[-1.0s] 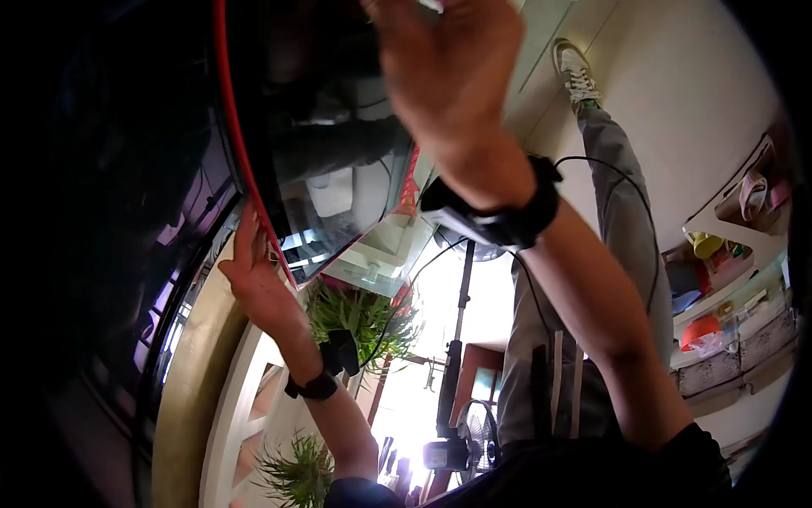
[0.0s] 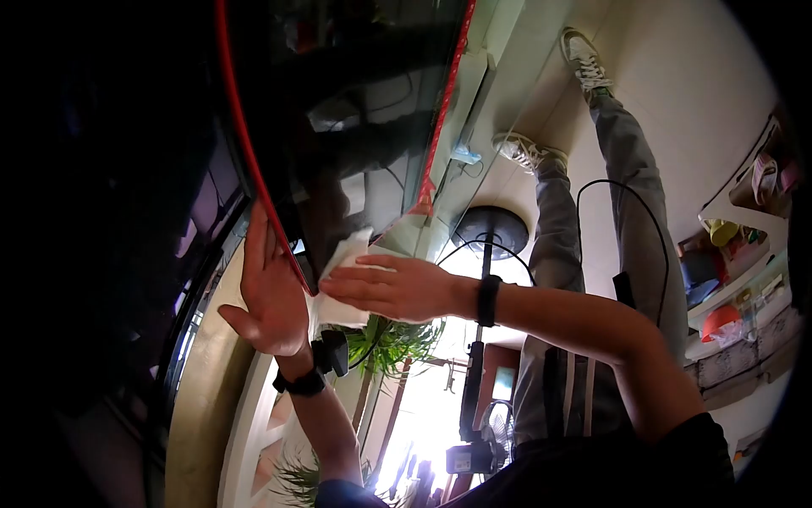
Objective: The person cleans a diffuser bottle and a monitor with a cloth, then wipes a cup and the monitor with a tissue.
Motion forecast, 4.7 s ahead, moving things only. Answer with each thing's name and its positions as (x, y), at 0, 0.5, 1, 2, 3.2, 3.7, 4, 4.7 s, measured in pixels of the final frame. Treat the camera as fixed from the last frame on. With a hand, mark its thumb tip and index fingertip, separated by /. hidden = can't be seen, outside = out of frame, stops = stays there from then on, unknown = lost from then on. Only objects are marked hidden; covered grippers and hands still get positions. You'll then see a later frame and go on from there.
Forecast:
white tissue: (343, 282) outside (344, 86) (452, 175) outside (376, 148) (375, 237) outside
left hand: (214, 315)/(254, 207) (225, 263)/(255, 194) (218, 287)/(254, 199) (323, 304)/(239, 260) (278, 320)/(240, 300) (281, 301)/(275, 243) (279, 308)/(272, 247) (279, 310)/(270, 246)
right hand: (369, 301)/(333, 290) (583, 39)/outside (345, 151)/(315, 89) (498, 150)/(457, 161) outside (394, 168)/(371, 135) (393, 255)/(366, 237) (435, 23)/outside

